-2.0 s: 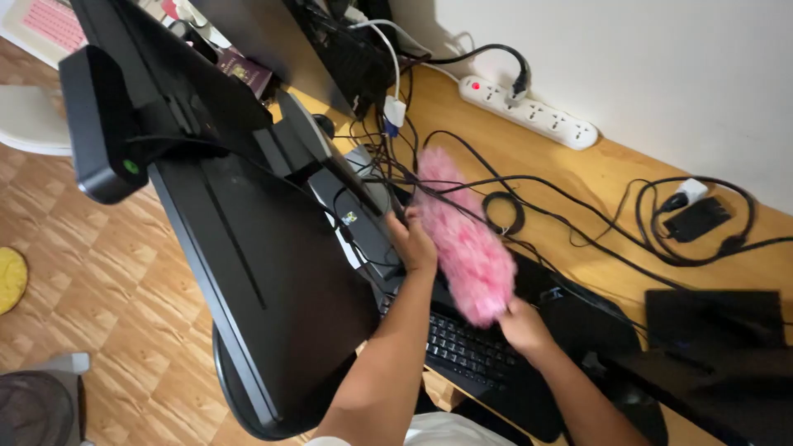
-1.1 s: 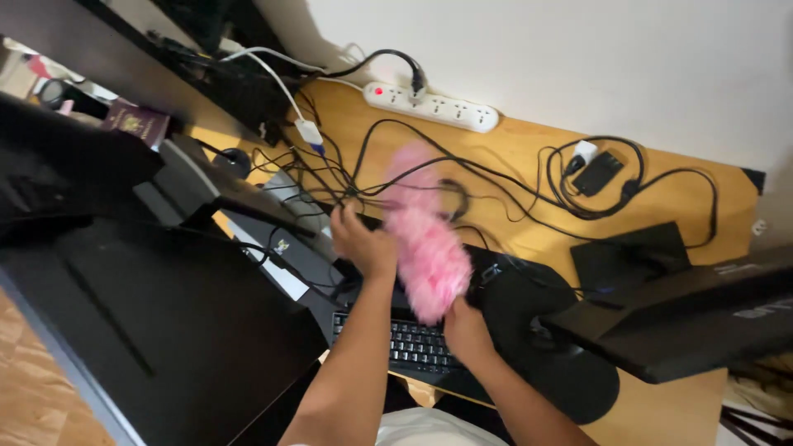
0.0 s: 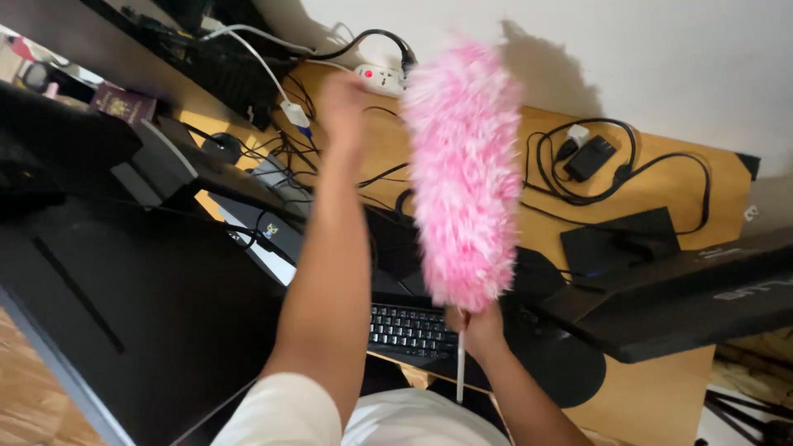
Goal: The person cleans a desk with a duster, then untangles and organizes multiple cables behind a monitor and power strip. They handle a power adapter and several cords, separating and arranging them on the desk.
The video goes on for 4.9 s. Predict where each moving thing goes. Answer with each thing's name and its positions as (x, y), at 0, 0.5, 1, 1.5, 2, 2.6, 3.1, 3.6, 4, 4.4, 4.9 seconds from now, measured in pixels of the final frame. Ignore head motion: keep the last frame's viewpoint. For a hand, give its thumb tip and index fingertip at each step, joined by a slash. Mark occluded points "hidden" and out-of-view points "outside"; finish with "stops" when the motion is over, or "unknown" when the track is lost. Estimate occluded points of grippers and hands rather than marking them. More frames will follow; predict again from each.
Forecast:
pink fluffy duster: (465, 183) (534, 199) (468, 196) (501, 184) (392, 214) (517, 170) (519, 158) (593, 174) (571, 157) (569, 164) (565, 159)
bunch of black cables with power adapter: (580, 167) (604, 166) (567, 173) (580, 173) (571, 185) (589, 167) (610, 170) (610, 170) (621, 186) (477, 205) (476, 176)
left hand: (375, 107)/(376, 91) (442, 178)/(448, 174) (420, 245)/(416, 240) (411, 263)/(408, 265) (410, 276)/(408, 257) (454, 278)/(446, 229) (493, 243)/(488, 225) (575, 219)/(573, 203) (561, 206)/(557, 199) (554, 204)/(555, 201) (454, 189)/(453, 183)
right hand: (471, 283)/(462, 303) (502, 294)/(492, 299) (478, 286)/(477, 277) (474, 261)/(475, 250) (450, 267)/(450, 263) (484, 236)/(486, 236) (503, 263)/(506, 255) (514, 272)/(529, 258) (508, 271)/(513, 259) (511, 276)/(517, 264) (505, 272)/(499, 265)

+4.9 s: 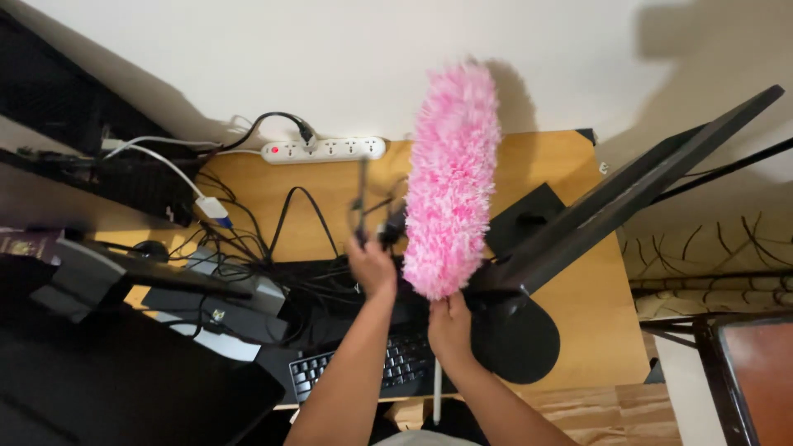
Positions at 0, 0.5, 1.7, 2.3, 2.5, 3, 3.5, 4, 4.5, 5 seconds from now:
pink fluffy duster: (451, 186) (474, 207) (501, 206) (472, 177) (543, 173) (504, 167) (507, 145) (520, 105) (642, 202) (690, 243)
bunch of black cables with power adapter: (382, 223) (357, 255) (340, 250) stops
left hand: (370, 239)/(369, 234) (341, 268)/(319, 252) (392, 238)/(396, 222) (441, 238)/(442, 226) (475, 195)/(468, 208) (447, 207)/(443, 207) (453, 195)/(447, 202) (479, 220)/(487, 219) (675, 410)/(686, 373) (546, 332)/(530, 297)
right hand: (439, 297)/(433, 292) (428, 264)/(431, 255) (447, 237)/(459, 231) (437, 257)/(425, 249) (435, 270)/(421, 266) (426, 267)/(420, 260) (438, 242)/(435, 229) (469, 280)/(492, 231) (663, 397)/(666, 377) (679, 329)/(675, 324)

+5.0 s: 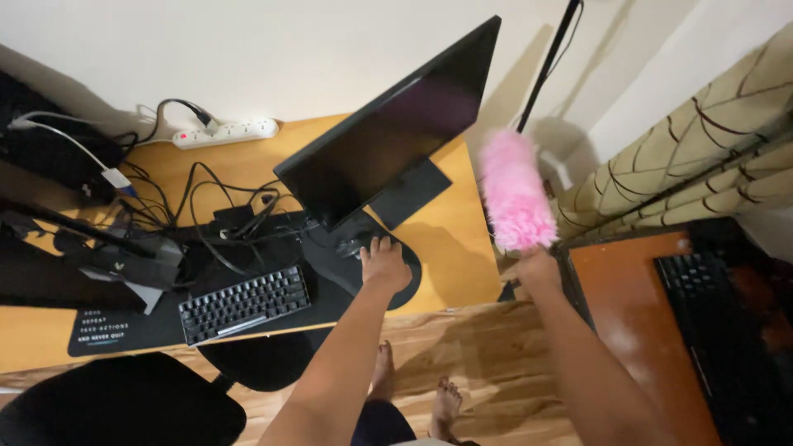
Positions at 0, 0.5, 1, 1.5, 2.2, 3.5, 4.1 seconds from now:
pink fluffy duster: (515, 193) (490, 198) (470, 218) (485, 251) (419, 131) (396, 146) (513, 189)
black ViewPlus monitor: (394, 134) (392, 141) (389, 170) (399, 163) (410, 216) (418, 250) (408, 221)
left hand: (405, 266)/(395, 242) (404, 223)/(391, 213) (367, 174)/(387, 152) (362, 152)/(366, 151) (340, 166)/(353, 148) (340, 183)/(364, 166) (361, 171)/(392, 154)
right hand: (516, 262)/(516, 261) (502, 258)/(509, 259) (498, 266)/(501, 266) (528, 309)/(530, 306) (469, 228)/(472, 231) (478, 209)/(467, 213) (488, 182)/(478, 191)

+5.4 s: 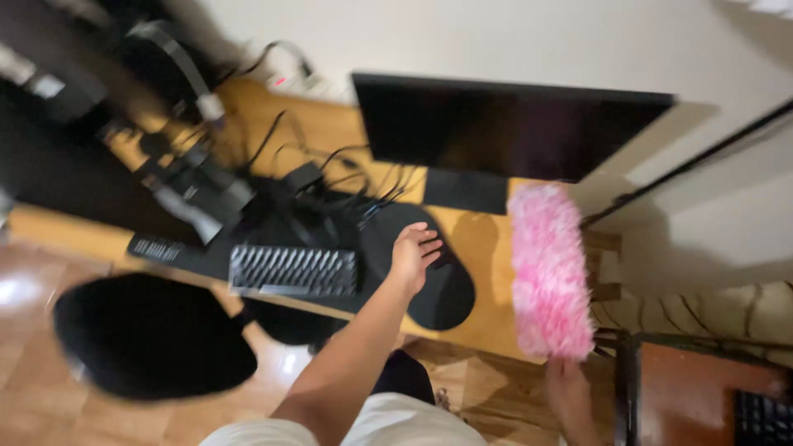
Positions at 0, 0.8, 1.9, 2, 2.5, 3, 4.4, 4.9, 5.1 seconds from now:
pink fluffy duster: (550, 275) (433, 196) (413, 210) stops
bunch of black cables with power adapter: (316, 180) (266, 172) (263, 162) (270, 157) (260, 134) (275, 142) (61, 87) outside outside
left hand: (420, 235)/(425, 226) (292, 227)/(288, 220) (283, 180)/(272, 172) (283, 172)/(277, 168) (283, 161)/(281, 142) (295, 169)/(303, 152) (31, 67)/(101, 50) outside outside
right hand: (554, 356)/(556, 356) (435, 237)/(440, 229) (323, 167)/(326, 171) (332, 163)/(335, 169) (346, 145)/(350, 153) (357, 177)/(361, 186) (200, 112)/(210, 105) (194, 4)/outside (182, 61)/(199, 1)

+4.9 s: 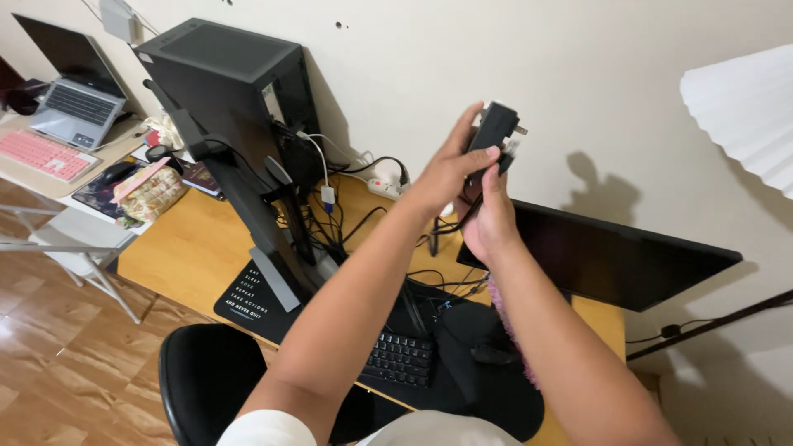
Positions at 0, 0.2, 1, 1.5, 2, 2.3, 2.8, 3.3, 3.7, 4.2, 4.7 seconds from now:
bunch of black cables with power adapter: (489, 149) (500, 161) (470, 232) (531, 149) (572, 212) (547, 241) (510, 233) (522, 246) (466, 223) (528, 185) (527, 207)
left hand: (497, 151)/(487, 106) (504, 158)/(497, 126) (452, 255)/(469, 210) (515, 153)/(511, 118) (450, 228)/(453, 220) (431, 249)/(433, 247) (445, 194)/(428, 191) (499, 229)/(485, 216) (467, 206)/(469, 199) (462, 208)/(458, 208) (492, 199)/(486, 190)
right hand: (499, 167)/(478, 144) (483, 194)/(474, 158) (481, 196)/(482, 185) (535, 158)/(546, 133) (640, 197)/(627, 171) (615, 228)/(604, 204) (604, 250)/(585, 242) (546, 289)/(532, 293) (456, 227)/(454, 204) (584, 205)/(586, 214) (554, 248)/(538, 237)

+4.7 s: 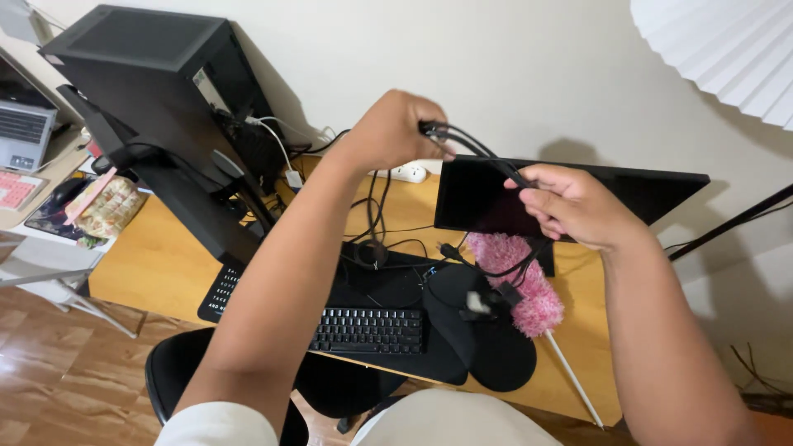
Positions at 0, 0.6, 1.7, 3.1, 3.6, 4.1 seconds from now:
bunch of black cables with power adapter: (489, 159) (503, 159) (457, 250) (414, 272) (399, 264) (394, 271)
left hand: (451, 156)/(443, 147) (466, 144)/(460, 143) (454, 257)/(446, 251) (373, 243)/(379, 246) (400, 260)/(405, 267) (365, 254)/(366, 257)
right hand: (523, 198)/(506, 188) (520, 203)/(505, 188) (458, 262)/(461, 246) (430, 280)/(433, 272) (383, 230)/(388, 224) (411, 252)/(406, 255)

